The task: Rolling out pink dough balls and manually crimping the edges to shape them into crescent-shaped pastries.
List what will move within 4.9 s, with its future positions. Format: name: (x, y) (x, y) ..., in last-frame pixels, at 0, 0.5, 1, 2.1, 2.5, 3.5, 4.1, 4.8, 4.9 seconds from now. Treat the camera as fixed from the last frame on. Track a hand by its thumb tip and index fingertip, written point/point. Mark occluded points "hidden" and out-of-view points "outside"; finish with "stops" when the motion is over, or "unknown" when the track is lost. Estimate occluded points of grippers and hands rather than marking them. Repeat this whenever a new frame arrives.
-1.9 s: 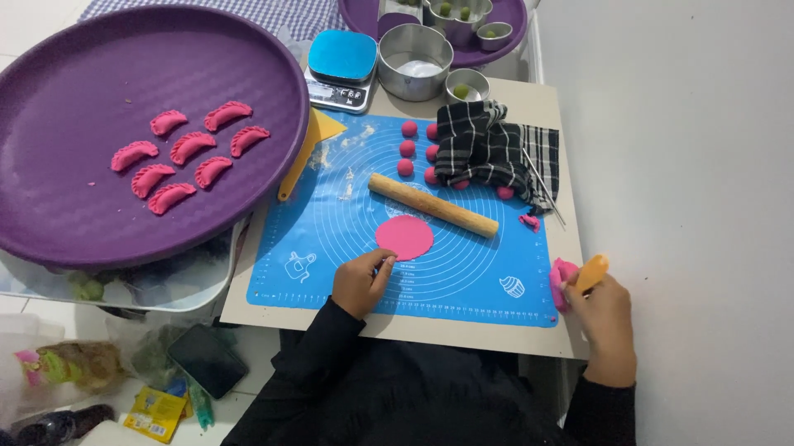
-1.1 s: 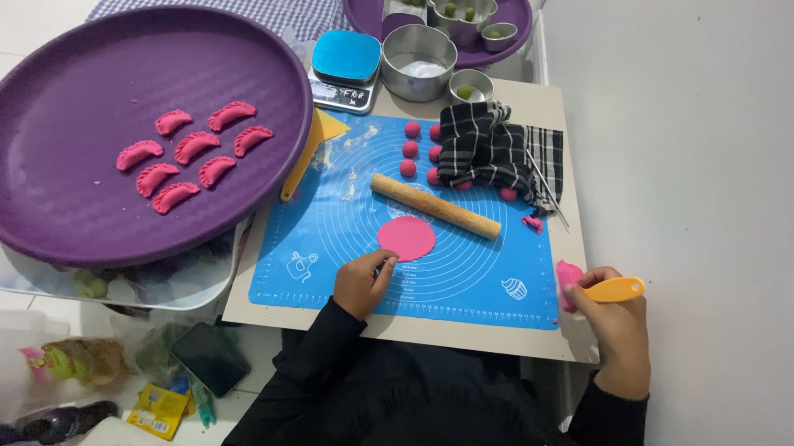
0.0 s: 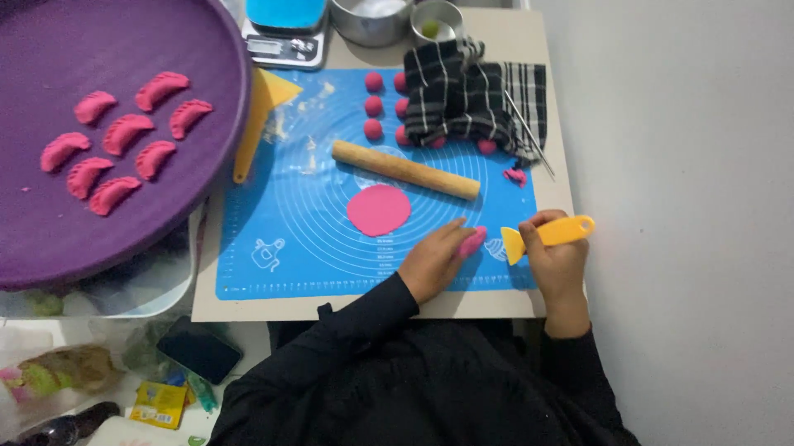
yellow plastic scraper with rounded handle: (547, 235) (494, 235) (487, 237) (506, 240) (521, 239) (519, 245) (512, 242) (521, 242) (522, 241)
left hand: (466, 252)/(478, 228) (451, 256)/(448, 243) (456, 257)/(454, 242) (456, 254)/(463, 237) (457, 253)/(456, 234) (469, 268)/(471, 259) (466, 273)/(475, 250) (475, 258)/(476, 248) (475, 258)/(473, 246)
right hand: (522, 218)/(533, 225) (481, 222)/(482, 234) (471, 222)/(482, 243) (500, 216)/(494, 231) (509, 223)/(503, 224) (502, 233)/(502, 233) (517, 230)/(520, 234) (526, 228)/(526, 231) (528, 230)/(527, 229)

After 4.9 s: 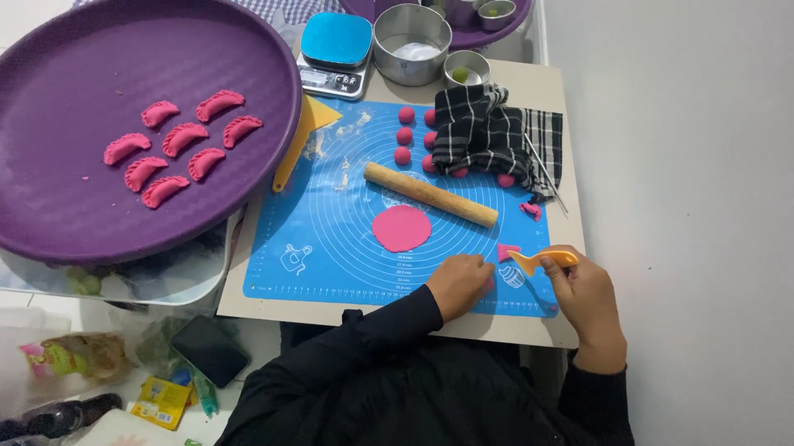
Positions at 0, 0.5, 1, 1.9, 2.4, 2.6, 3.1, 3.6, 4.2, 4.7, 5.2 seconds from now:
yellow plastic scraper with rounded handle: (542, 260) (543, 262) (532, 255) (509, 253) (546, 237) (546, 226) (525, 246) stops
small pink dough strip: (485, 273) (485, 278) (486, 274) (486, 272) (488, 283) (487, 286) (455, 258) (419, 237) (417, 238) (410, 244) (420, 240)
left hand: (489, 283)/(489, 272) (473, 291)/(478, 266) (487, 287)/(478, 264) (486, 286)/(484, 261) (484, 291)/(491, 271) (482, 291)/(487, 276) (455, 263)/(452, 251) (427, 248)/(419, 226) (431, 251)/(421, 221) (419, 243)/(418, 237) (427, 249)/(423, 228)
right hand: (544, 257)/(543, 257) (542, 262)/(540, 257) (522, 259)/(517, 253) (494, 254)/(497, 253) (548, 235)/(545, 230) (543, 237)/(544, 226) (475, 280)/(475, 244) (424, 241)/(421, 230) (422, 240)/(422, 229) (418, 242)/(413, 237) (423, 237)/(422, 232)

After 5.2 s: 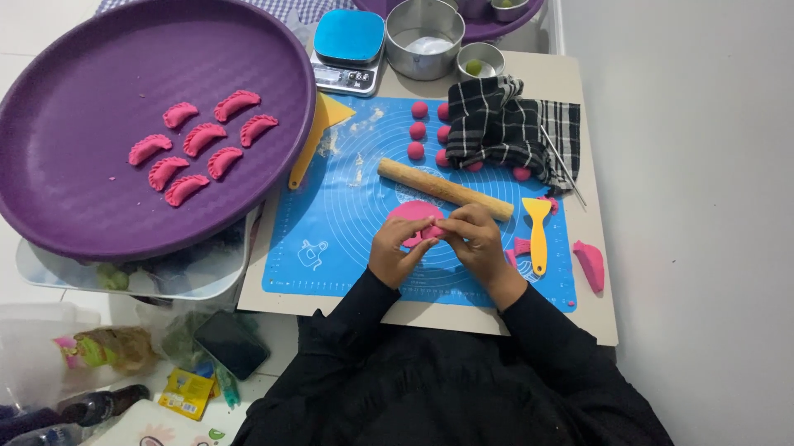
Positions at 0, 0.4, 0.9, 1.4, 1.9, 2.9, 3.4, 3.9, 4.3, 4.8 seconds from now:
small pink dough strip: (432, 230) (433, 230) (437, 232) (436, 228) (433, 233) (432, 230) (432, 215) (418, 216) (413, 219) (445, 189)
left hand: (438, 239)/(434, 218) (431, 234)/(429, 219) (437, 237)/(436, 221) (433, 235)/(429, 223) (435, 234)/(432, 233) (435, 236)/(432, 225) (412, 217)/(412, 201) (387, 215)/(386, 202) (397, 225)/(391, 214) (403, 215)/(395, 206)
right hand: (434, 227)/(433, 222) (430, 234)/(432, 222) (440, 230)/(438, 235) (432, 238)/(434, 211) (433, 236)/(429, 225) (433, 236)/(428, 216) (429, 218)/(431, 206) (419, 213)/(420, 208) (410, 228)/(412, 212) (449, 192)/(446, 182)

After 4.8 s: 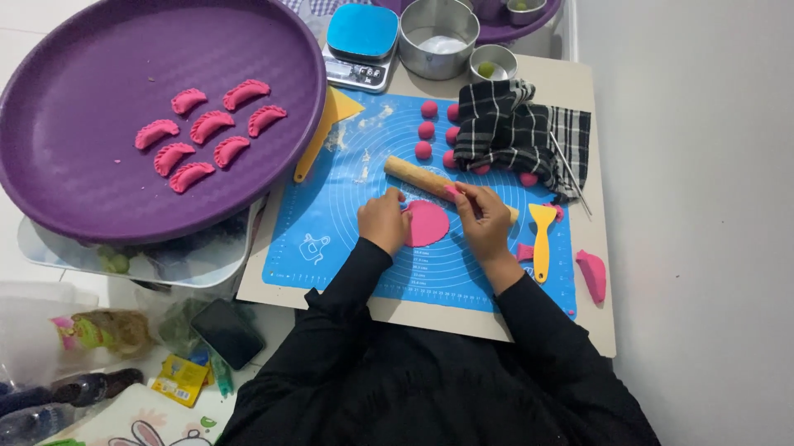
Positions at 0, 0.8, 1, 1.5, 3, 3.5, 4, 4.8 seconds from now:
flat pink dough wrapper: (426, 223) (428, 222) (425, 223) (423, 230) (427, 234) (432, 232) stops
small pink dough strip: (453, 191) (474, 182) (450, 195) (421, 220) (426, 223) hidden hidden hidden
left hand: (408, 214)/(400, 204) (416, 215)/(411, 200) (399, 208)/(393, 196) (412, 213)/(414, 205) (419, 229)/(427, 221) (418, 239)/(419, 239) (422, 242)/(420, 247) (446, 275)/(420, 229)
right hand: (457, 193)/(454, 184) (481, 186)/(480, 172) (451, 199)/(454, 185) (425, 220)/(425, 216) (436, 224)/(428, 214) (442, 238)/(441, 236) (444, 245)/(440, 243) (436, 254)/(445, 218)

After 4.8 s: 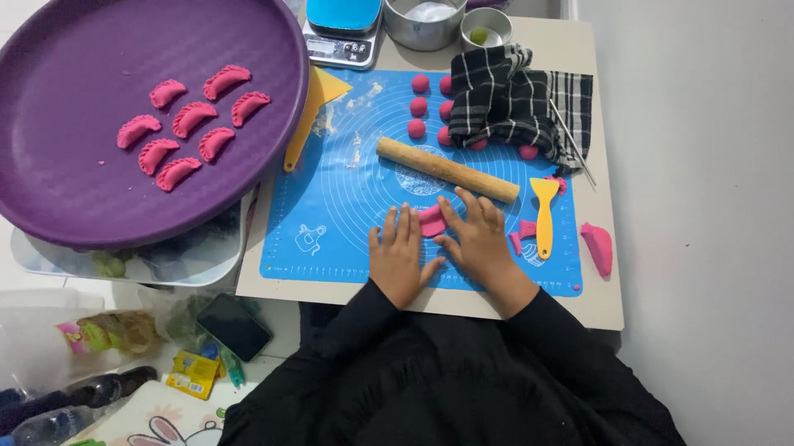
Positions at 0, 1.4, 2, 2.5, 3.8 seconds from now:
flat pink dough wrapper: (432, 221) (429, 219) (441, 207) (432, 226) (443, 238)
left hand: (445, 259)/(415, 213) (443, 252)/(419, 226) (440, 220)/(434, 208) (432, 210)/(434, 214) (441, 227)/(442, 228)
right hand: (433, 238)/(441, 201) (434, 237)/(446, 210) (459, 216)/(462, 200) (447, 221)/(446, 231) (447, 224)/(446, 225)

